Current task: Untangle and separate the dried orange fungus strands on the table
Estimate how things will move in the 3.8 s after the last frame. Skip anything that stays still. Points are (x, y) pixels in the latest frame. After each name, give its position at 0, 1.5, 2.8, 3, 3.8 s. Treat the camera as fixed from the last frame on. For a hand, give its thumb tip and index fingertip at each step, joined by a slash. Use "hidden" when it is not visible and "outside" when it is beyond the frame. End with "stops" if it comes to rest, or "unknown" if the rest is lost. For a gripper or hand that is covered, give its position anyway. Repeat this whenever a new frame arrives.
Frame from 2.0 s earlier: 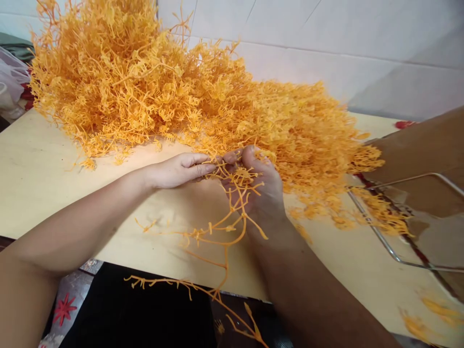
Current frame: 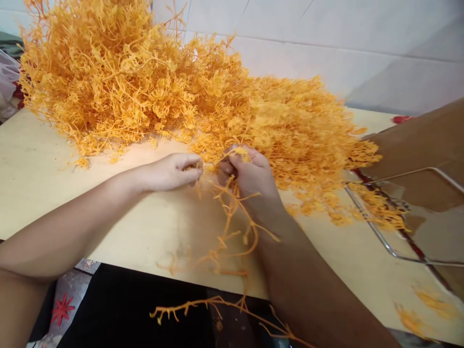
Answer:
long branching orange strand: (236, 242) (229, 245) (212, 264) (211, 266) (185, 228)
left hand: (200, 175)/(194, 179) (208, 174)/(209, 179) (278, 107)/(271, 109) (206, 151)/(200, 142) (176, 150)/(177, 150)
right hand: (222, 151)/(231, 160) (216, 145)/(215, 157) (170, 190)/(166, 195) (162, 196)/(165, 203) (199, 159)/(193, 165)

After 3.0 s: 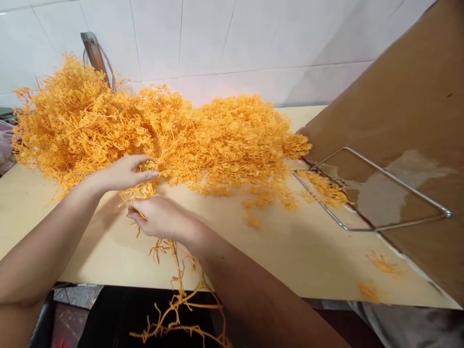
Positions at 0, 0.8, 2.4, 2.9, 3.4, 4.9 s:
long branching orange strand: (178, 271) (157, 240) (152, 244) (155, 248) (154, 249) (156, 253)
left hand: (159, 173)/(158, 166) (141, 175)/(142, 174) (144, 173)/(144, 172) (150, 173)/(148, 179) (146, 168)/(150, 177) (151, 167)/(152, 176)
right hand: (131, 215)/(137, 220) (159, 179)/(158, 184) (161, 164)/(168, 168) (155, 158)/(156, 164) (150, 162)/(153, 168) (143, 170)/(153, 178)

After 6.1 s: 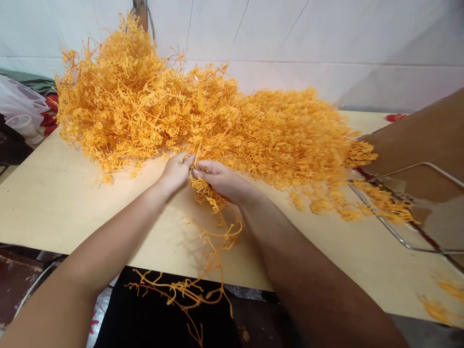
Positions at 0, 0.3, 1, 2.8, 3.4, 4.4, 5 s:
long branching orange strand: (214, 249) (217, 254) (218, 244) (206, 234) (197, 233) (212, 241) (209, 245)
right hand: (187, 174)/(194, 179) (197, 174)/(207, 181) (206, 160)/(212, 164) (228, 145)/(237, 152) (229, 143)/(236, 155) (228, 146)/(235, 172) (230, 143)/(228, 157)

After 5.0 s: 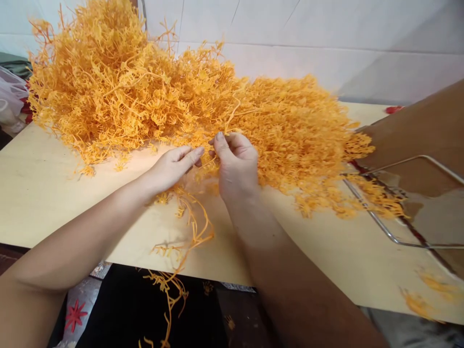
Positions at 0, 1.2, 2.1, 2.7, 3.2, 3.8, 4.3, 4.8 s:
long branching orange strand: (192, 240) (187, 239) (180, 239) (181, 236) (179, 231) (179, 231) (181, 234) (182, 236)
left hand: (206, 152)/(200, 167) (228, 182)/(219, 193) (197, 147)/(189, 157) (186, 142)/(183, 151) (190, 153)/(188, 156) (206, 158)/(195, 162) (203, 145)/(189, 151) (220, 168)/(213, 177)
right hand: (217, 131)/(216, 147) (264, 117)/(254, 134) (206, 141)/(205, 157) (183, 154)/(194, 166) (202, 137)/(203, 155) (203, 138)/(205, 152) (236, 114)/(233, 142) (245, 119)/(235, 139)

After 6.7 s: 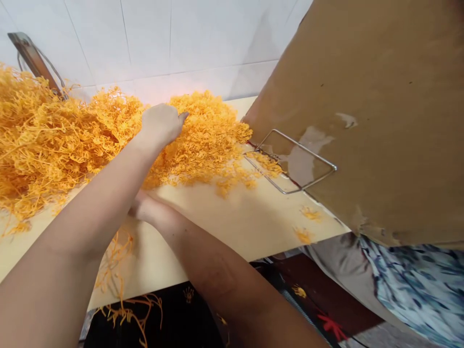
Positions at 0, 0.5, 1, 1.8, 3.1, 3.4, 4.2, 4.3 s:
long branching orange strand: hidden hidden (124, 259) (124, 274) (119, 254) (114, 256) (120, 262) (120, 262)
left hand: (186, 122)/(177, 126) (175, 128)/(171, 132) (169, 124)/(171, 126) (93, 225)/(101, 218) (96, 192)/(103, 187) (98, 190)/(102, 198) (97, 192)/(85, 219) (96, 194)/(84, 220)

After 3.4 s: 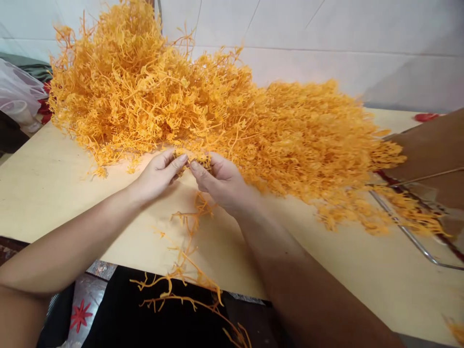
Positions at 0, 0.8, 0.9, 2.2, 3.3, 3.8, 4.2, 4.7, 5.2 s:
long branching orange strand: (191, 232) (215, 246) (216, 247) (206, 236) (200, 235) (201, 239) (202, 242) stops
left hand: (194, 155)/(187, 166) (199, 157)/(168, 182) (200, 159)/(168, 183) (184, 175)/(190, 165) unknown
right hand: (187, 164)/(197, 170) (206, 165)/(223, 184) (207, 166)/(223, 186) (194, 159)/(199, 168) (179, 171)/(182, 179) unknown

